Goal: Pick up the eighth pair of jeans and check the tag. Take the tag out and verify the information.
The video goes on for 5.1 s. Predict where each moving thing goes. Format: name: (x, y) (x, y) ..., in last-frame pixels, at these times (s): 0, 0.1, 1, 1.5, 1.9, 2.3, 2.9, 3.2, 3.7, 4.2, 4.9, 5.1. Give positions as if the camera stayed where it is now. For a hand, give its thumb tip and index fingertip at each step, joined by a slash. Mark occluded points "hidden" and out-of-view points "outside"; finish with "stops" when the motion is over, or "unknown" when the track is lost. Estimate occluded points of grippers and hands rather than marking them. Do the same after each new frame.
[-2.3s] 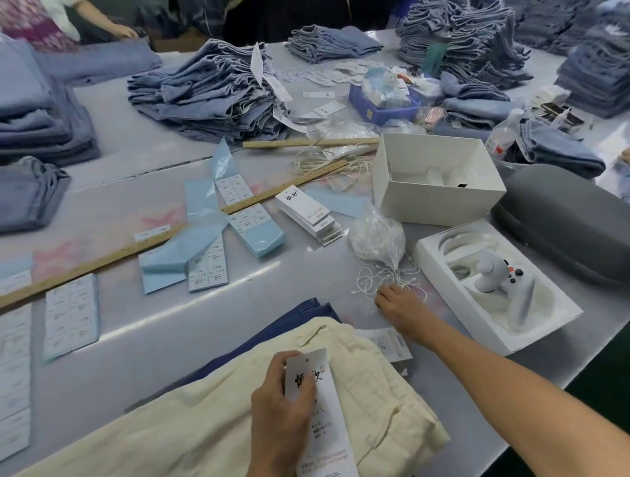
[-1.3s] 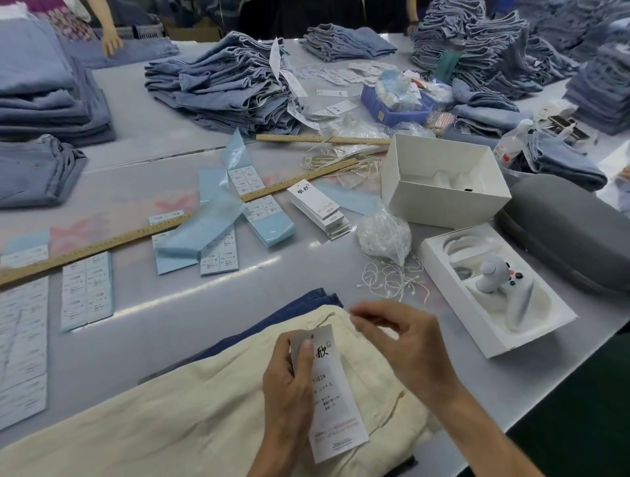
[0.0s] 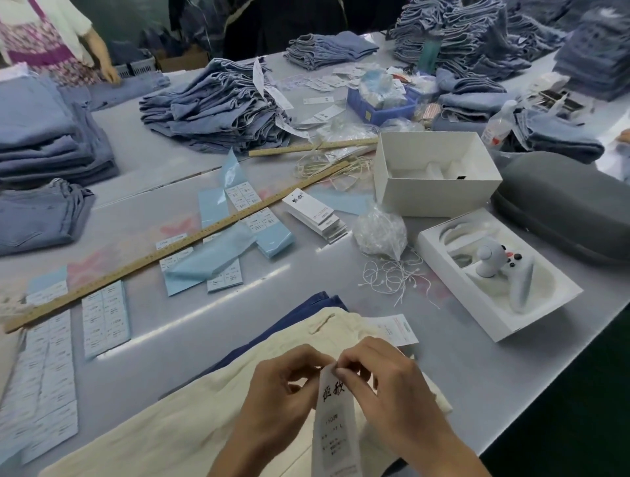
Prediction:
white hang tag: (336, 428) (341, 427) (366, 393) (357, 395) (451, 313) (431, 333) (391, 342) (346, 314) (335, 306) (330, 318) (335, 336) (334, 335)
cream trousers: (241, 413) (241, 413) (241, 413) (241, 413) (274, 413) stops
thin white tag string: (335, 365) (341, 363) (363, 312) (367, 298) (462, 207) (327, 327) (318, 318) (292, 300) (291, 292) (310, 308) (329, 315) (329, 316)
left hand: (325, 365)/(341, 368) (337, 367)/(347, 369) (365, 317)/(364, 307) (365, 284)/(368, 278) (330, 316)/(327, 317) (323, 315)/(313, 322) (309, 316)/(316, 316) (265, 284)/(272, 287) (260, 272)/(271, 272) (295, 301)/(303, 292) (326, 317)/(327, 307) (328, 319)/(324, 305)
right hand: (334, 373)/(339, 373) (340, 369)/(343, 370) (375, 312)/(377, 274) (368, 292)/(367, 286) (457, 181)/(452, 182) (329, 331)/(331, 339) (318, 320)/(317, 321) (364, 295)/(363, 281) (328, 316)/(326, 302) (330, 317)/(326, 313) stops

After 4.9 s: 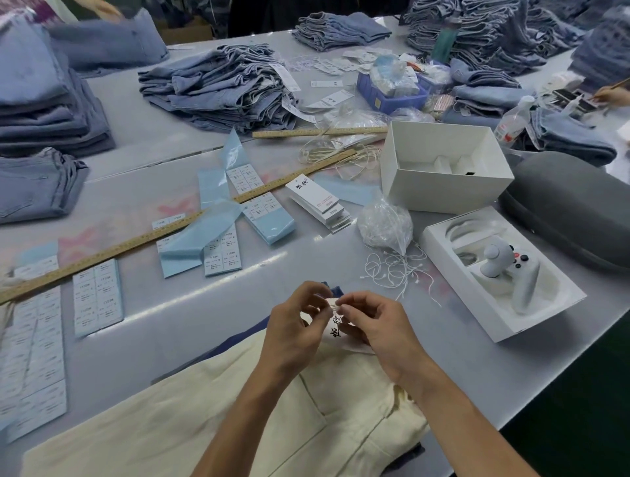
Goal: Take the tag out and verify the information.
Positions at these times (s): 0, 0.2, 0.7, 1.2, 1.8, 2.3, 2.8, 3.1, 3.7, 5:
white hang tag: (340, 329) (338, 329) (338, 327) (337, 326) (339, 324) (336, 324) (382, 335) hidden hidden hidden
grey-green trousers: hidden hidden hidden hidden hidden hidden outside outside outside (266, 426)
left hand: (330, 309)/(332, 299) (332, 312)/(330, 297) (333, 309)/(329, 294) (336, 308)/(332, 295) (338, 308)/(334, 290) (337, 314)/(322, 288) (242, 341)/(253, 324) outside outside outside
right hand: (339, 308)/(336, 305) (337, 311)/(334, 306) (339, 309)/(336, 305) (337, 310)/(333, 307) (342, 307)/(338, 304) (339, 316)/(334, 314) (310, 315)/(300, 306) (175, 385)/(153, 381) (111, 452)/outside (367, 372)/(363, 316)

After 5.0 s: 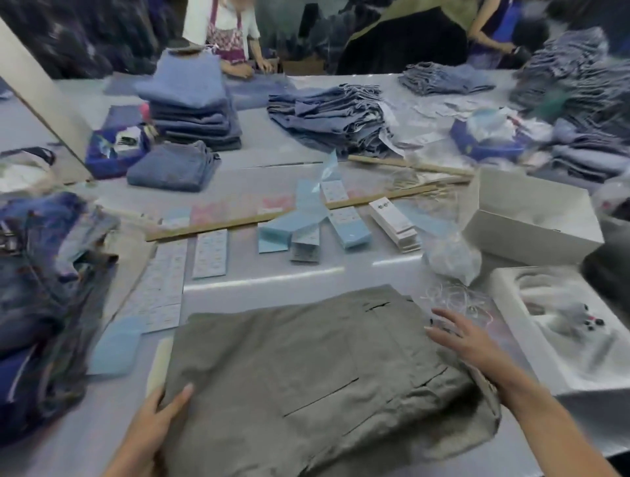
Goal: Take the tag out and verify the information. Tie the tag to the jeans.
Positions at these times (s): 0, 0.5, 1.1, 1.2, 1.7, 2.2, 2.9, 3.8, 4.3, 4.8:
grey-green trousers: (320, 384) (318, 389) (323, 382) (323, 382) (322, 374) (320, 386) (312, 400) (299, 387) stops
left hand: (197, 388)/(189, 377) (177, 403)/(154, 374) (320, 377)/(318, 344) (324, 380)/(321, 346) (391, 336)/(388, 314) (361, 323)/(364, 329) (344, 323)/(344, 329) (350, 357)/(352, 328) (341, 356)/(353, 349) (292, 259)/(296, 249)
right hand: (422, 352)/(423, 317) (430, 336)/(433, 307) (389, 348)/(396, 328) (404, 349)/(413, 336) (380, 389)/(375, 367) (377, 377)/(381, 346) (371, 375)/(371, 381) (435, 345)/(439, 322) (348, 321)/(348, 319) (320, 244)/(318, 238)

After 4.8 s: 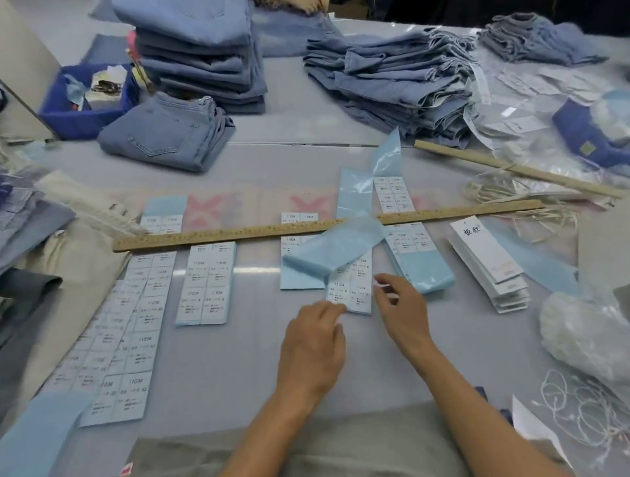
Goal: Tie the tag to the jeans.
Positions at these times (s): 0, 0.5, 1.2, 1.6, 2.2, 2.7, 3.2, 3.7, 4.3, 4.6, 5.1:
label strip with long blue tail: (313, 252) (321, 252) (288, 277) (286, 276) (287, 288) (289, 291) (283, 278) stops
blue strip of white labels: (351, 268) (351, 268) (351, 268) (351, 268) (351, 268) (351, 255) (344, 272) (342, 276) (347, 276) (345, 277) (349, 273)
left hand: (338, 322)/(343, 302) (318, 248)/(310, 225) (249, 270)/(275, 261) (242, 280)/(266, 292) (281, 277)/(290, 260) (280, 287)/(308, 279) (337, 302)/(339, 297) (354, 254)/(349, 242) (347, 257)/(354, 245) (345, 251)/(349, 246) (360, 270)/(349, 236)
right hand: (377, 289)/(375, 278) (362, 234)/(384, 216) (324, 330)/(318, 313) (307, 294)/(326, 237) (287, 335)/(295, 326) (355, 308)/(350, 293) (380, 344)/(372, 337) (360, 306)/(357, 283) (359, 303)/(357, 282) (357, 299)/(358, 275) (375, 274)/(364, 266)

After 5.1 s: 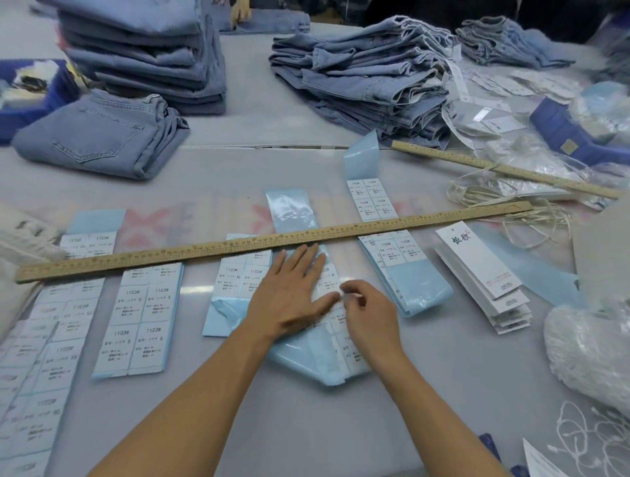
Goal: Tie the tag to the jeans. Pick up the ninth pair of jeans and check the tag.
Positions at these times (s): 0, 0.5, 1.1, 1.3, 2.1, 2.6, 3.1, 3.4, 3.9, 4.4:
small white size sticker: hidden hidden hidden (333, 274) (492, 255) (541, 294) outside outside outside outside
left hand: (335, 290)/(321, 249) (334, 287)/(321, 248) (332, 288)/(317, 252) (334, 288)/(318, 251) (328, 298)/(339, 282) (582, 407)/outside outside outside (522, 290)/(503, 281) (505, 280)/(499, 271)
right hand: (353, 294)/(339, 285) (342, 272)/(334, 262) (333, 268)/(333, 260) (332, 269)/(332, 265) (501, 268)/(482, 258) (580, 306)/(588, 308) outside outside outside outside

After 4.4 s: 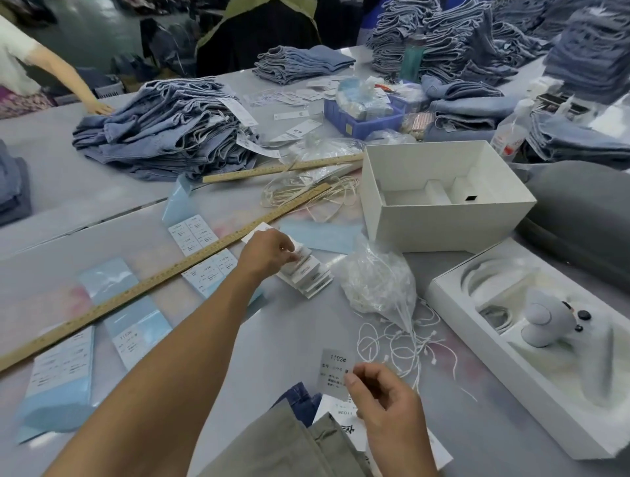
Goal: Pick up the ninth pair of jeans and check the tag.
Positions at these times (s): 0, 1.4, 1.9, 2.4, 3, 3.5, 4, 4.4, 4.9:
white hang tag: (276, 244) outside outside outside outside outside outside outside outside
small white size sticker: (336, 374) outside outside outside outside outside outside outside outside
thin white tag string: hidden hidden hidden hidden (374, 353) (383, 346) (409, 343) (413, 380) outside
left hand: (296, 255)/(293, 250) outside outside outside outside outside outside outside outside
right hand: (345, 378)/(346, 381) outside outside outside (370, 367)/(372, 367) (390, 359)/(385, 350) (410, 349)/(414, 344) (417, 385)/(413, 392) outside

